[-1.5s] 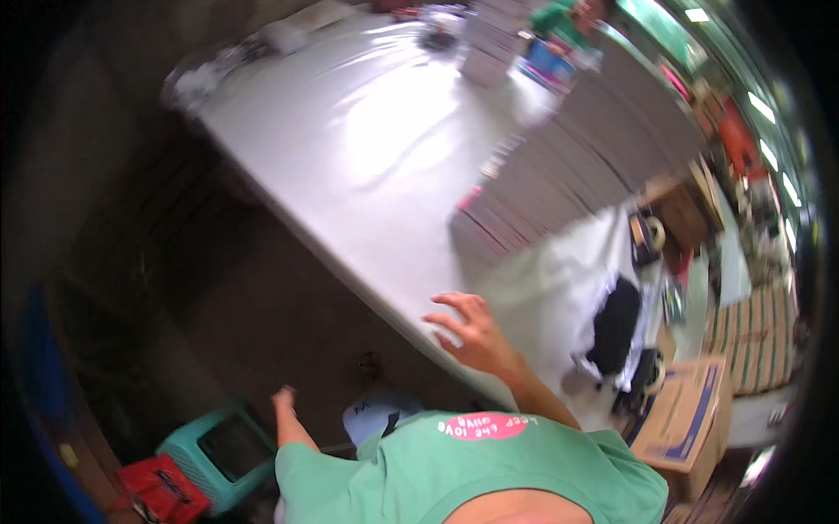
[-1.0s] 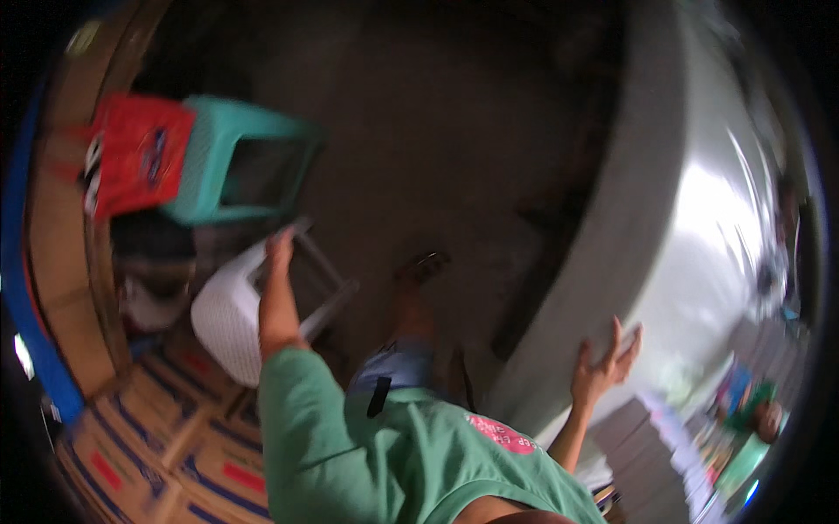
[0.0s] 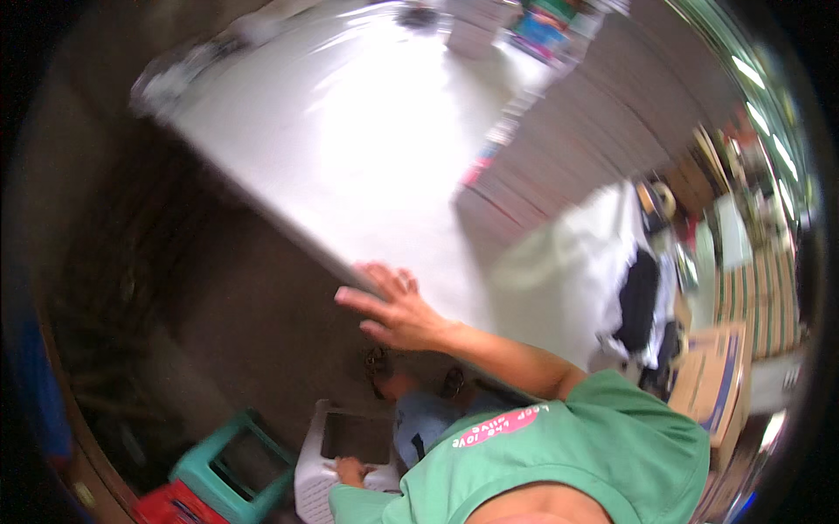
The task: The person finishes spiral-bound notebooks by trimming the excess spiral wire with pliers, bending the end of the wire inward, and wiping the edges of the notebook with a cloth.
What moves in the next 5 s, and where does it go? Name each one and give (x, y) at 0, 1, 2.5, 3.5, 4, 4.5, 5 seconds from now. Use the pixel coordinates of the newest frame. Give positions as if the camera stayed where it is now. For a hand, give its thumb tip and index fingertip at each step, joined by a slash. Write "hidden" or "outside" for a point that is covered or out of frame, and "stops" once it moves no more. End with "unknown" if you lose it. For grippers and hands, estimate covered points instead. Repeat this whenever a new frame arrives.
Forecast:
black rubber pad: hidden hidden hidden hidden (652, 351) (593, 361) (579, 368)
left hand: (375, 472)/(351, 460) (346, 343)/(333, 343) (296, 213)/(276, 211) (481, 397)/(502, 374) (498, 380)/(519, 377) (443, 350)/(467, 353) (493, 362)/(514, 338)
right hand: (370, 325)/(341, 297) (489, 363)/(487, 343) (648, 394)/(655, 388) (645, 296)/(644, 290) (638, 345)/(660, 333) (576, 372)/(600, 361) (572, 383)/(583, 365)

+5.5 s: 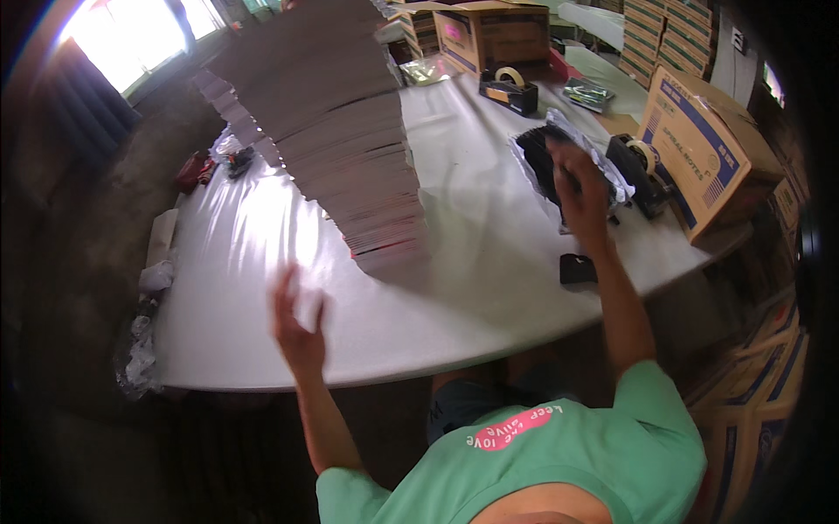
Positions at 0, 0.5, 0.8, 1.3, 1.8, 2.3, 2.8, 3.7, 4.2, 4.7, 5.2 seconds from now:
colorful Glam Girl notebook: hidden (315, 13) (319, 2) outside (406, 216) (448, 298) (441, 297) (442, 292) (440, 292) (441, 295) (450, 285)
plastic bag of black spiral coils: (551, 164) (551, 164) (551, 164) (551, 164) (551, 164) (551, 164) (551, 164) (608, 194) (605, 187) (592, 195) (602, 191)
left hand: (319, 296)/(293, 270) (248, 32)/(232, 40) (253, 46)/(241, 48) (250, 43)/(230, 47) (350, 271)/(319, 254) (432, 316)/(411, 295) (477, 281)/(471, 281) (474, 279)/(467, 281) (473, 280)/(466, 279) (456, 279)/(445, 281) (472, 271)/(462, 277)
right hand: (561, 172)/(553, 145) outside/(359, 10) outside outside (514, 229)/(519, 183) (477, 306)/(478, 288) (530, 238)/(512, 209) (565, 184)/(565, 166) (648, 134)/(647, 123) (640, 191)/(623, 186) (634, 194)/(629, 200)

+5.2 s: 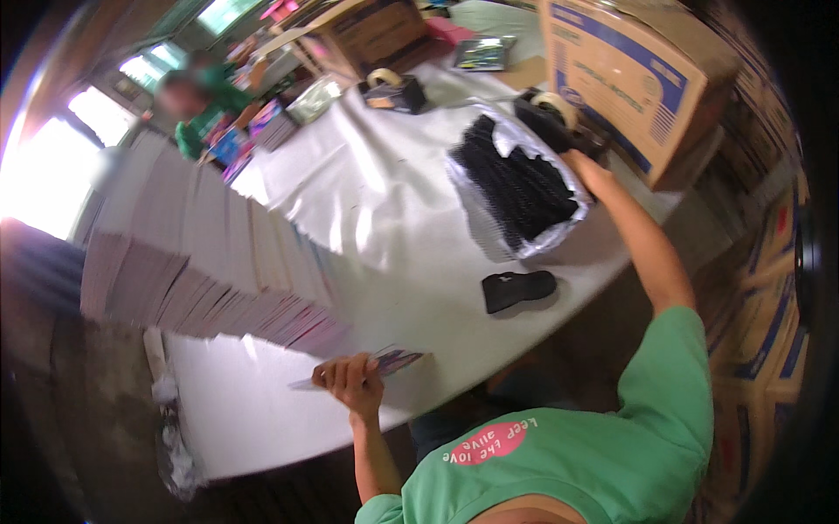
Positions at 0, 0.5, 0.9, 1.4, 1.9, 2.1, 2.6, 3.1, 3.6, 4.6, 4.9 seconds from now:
colorful Glam Girl notebook: (361, 369) (355, 377) (352, 382) (353, 380) (348, 383) (350, 387) (348, 384) (351, 382) (347, 381) (343, 383) (349, 393)
plastic bag of black spiral coils: (515, 185) (515, 185) (515, 185) (544, 162) (534, 170) stops
blue-handled pliers: hidden (606, 257) (439, 338) stops
black spiral coil: hidden hidden hidden hidden hidden (431, 226) (427, 327) (426, 336) (426, 332) (425, 347) (449, 370)
left hand: (372, 354)/(368, 359) (387, 360)/(375, 351) (388, 358)/(375, 349) (392, 360)/(381, 350) (387, 372)/(378, 362) (400, 369)/(371, 360) (413, 353)/(369, 360) (415, 352)/(370, 355) (407, 348)/(366, 348) (397, 359)/(368, 356) (404, 381)/(376, 377)
right hand: (557, 158)/(555, 165) (595, 245)/(602, 223) (434, 281)/(429, 267) (519, 181)/(504, 162) (501, 169)/(492, 156) (436, 251)/(425, 228) (413, 339)/(397, 332) (414, 346)/(390, 347) (416, 350)/(394, 344) (418, 348)/(400, 345) (525, 290)/(499, 275)

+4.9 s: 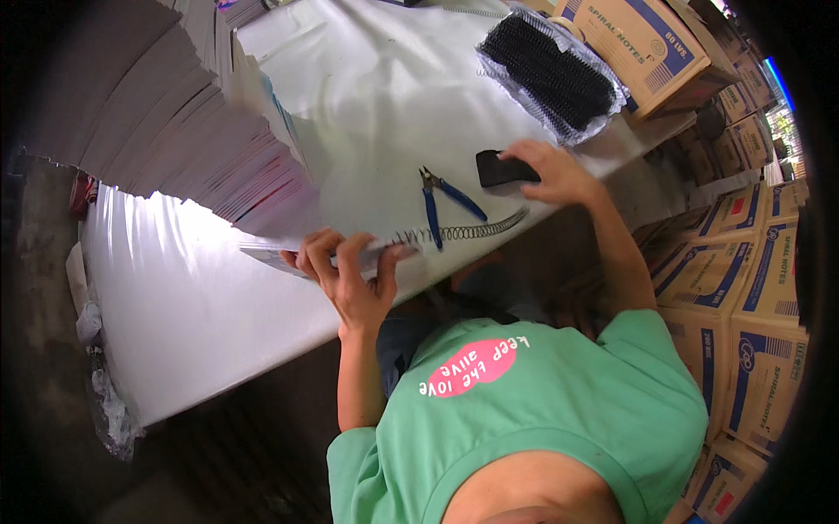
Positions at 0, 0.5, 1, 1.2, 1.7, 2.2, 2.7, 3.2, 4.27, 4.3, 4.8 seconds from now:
black rubber pad: (509, 168) (407, 238) (442, 226) (431, 223) (381, 246) (368, 186) (358, 228) (308, 225) (421, 128) stops
colorful Glam Girl notebook: (328, 258) (336, 261) (332, 262) (332, 255) (366, 249) (385, 244) (383, 238) (382, 243) (375, 177) (374, 176) (376, 185)
blue-handled pliers: (442, 199) (442, 199) (442, 199) (442, 199) (442, 199) (442, 199) (442, 199) (442, 199) (494, 185) (496, 183) (451, 235)
black spiral coil: (461, 232) (450, 244) (449, 256) (471, 243) (466, 222) (411, 231) (390, 236) (372, 235) (381, 163) (381, 165) (399, 179)
left hand: (400, 245)/(370, 235) (397, 264)/(368, 258) (406, 266)/(360, 240) (411, 259)/(340, 225) (381, 256)/(327, 245) (364, 246)/(306, 235) (361, 244)/(283, 240) (357, 254)/(279, 244) (345, 232)/(325, 221) (351, 229)/(332, 217) (394, 222)/(372, 210)
right hand: (527, 172)/(505, 151) (426, 243)/(397, 237) (440, 234)/(415, 220) (434, 224)/(408, 214) (389, 222)/(368, 220) (380, 191)/(357, 188) (359, 222)/(330, 226) (337, 211)/(309, 216) (481, 214)/(485, 198) (489, 209)/(488, 197) (462, 252)/(436, 205)

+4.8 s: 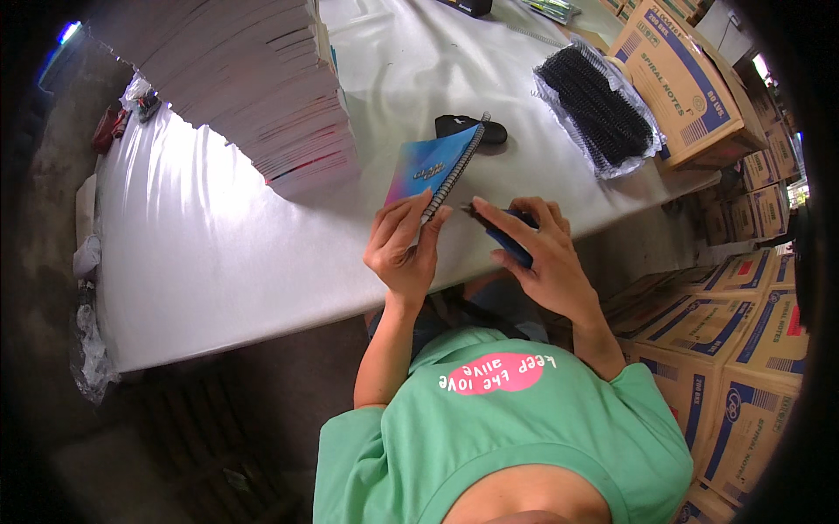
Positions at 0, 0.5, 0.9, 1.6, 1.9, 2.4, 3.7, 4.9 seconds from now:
colorful Glam Girl notebook: (427, 173) (427, 177) (425, 171) (178, 286) (216, 291) (208, 281) stops
blue-handled pliers: (502, 229) (486, 233) (476, 244) (512, 191) (508, 180) (517, 189) stops
black spiral coil: (455, 170) (455, 168) (456, 161) (131, 315) (189, 305) (186, 292) stops
left hand: (441, 210)/(426, 192) (433, 210)/(352, 193) (428, 214)/(368, 205) (176, 364)/(163, 358) (203, 337)/(190, 334) (110, 138)/(74, 137) unknown
right hand: (500, 253)/(489, 201) (480, 263)/(490, 202) (471, 276)/(478, 217) (505, 215)/(517, 175) (504, 191)/(519, 160) unknown

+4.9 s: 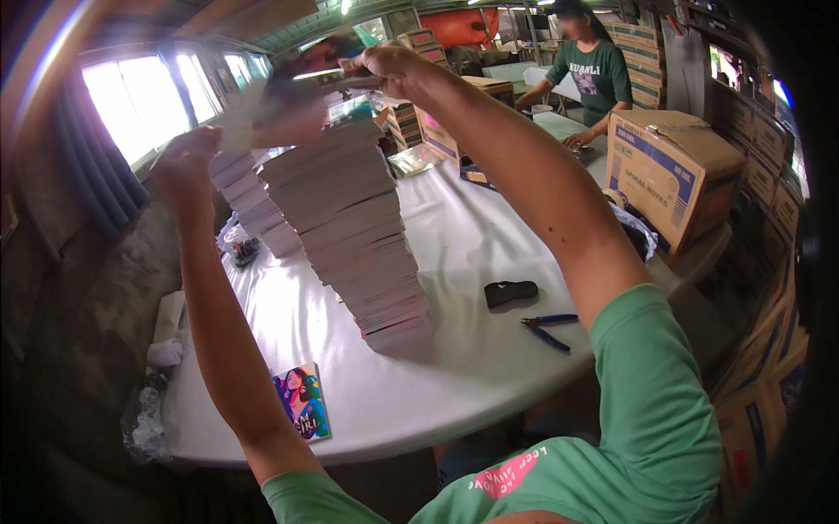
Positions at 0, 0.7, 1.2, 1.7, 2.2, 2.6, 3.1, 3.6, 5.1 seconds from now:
colorful Glam Girl notebook: (299, 92) (363, 144) (446, 382) (458, 378) (446, 373) (449, 371) stops
black spiral coil: hidden hidden hidden hidden hidden hidden (579, 252) (559, 325) (558, 330)
left hand: (211, 127)/(203, 131) (274, 329)/(251, 268) (416, 403)/(400, 390) (443, 396)/(428, 385) (488, 360)/(478, 349) (494, 354)/(485, 340) (505, 350)/(489, 340) (524, 348)/(488, 340) (505, 358)/(478, 344)
right hand: (338, 59)/(340, 64) (407, 197)/(438, 158) (502, 363)/(499, 324) (485, 381)/(493, 367) (515, 364)/(509, 332) (576, 246)/(565, 231) (567, 234)/(548, 222) (538, 332)/(523, 322) (517, 354)/(522, 341)

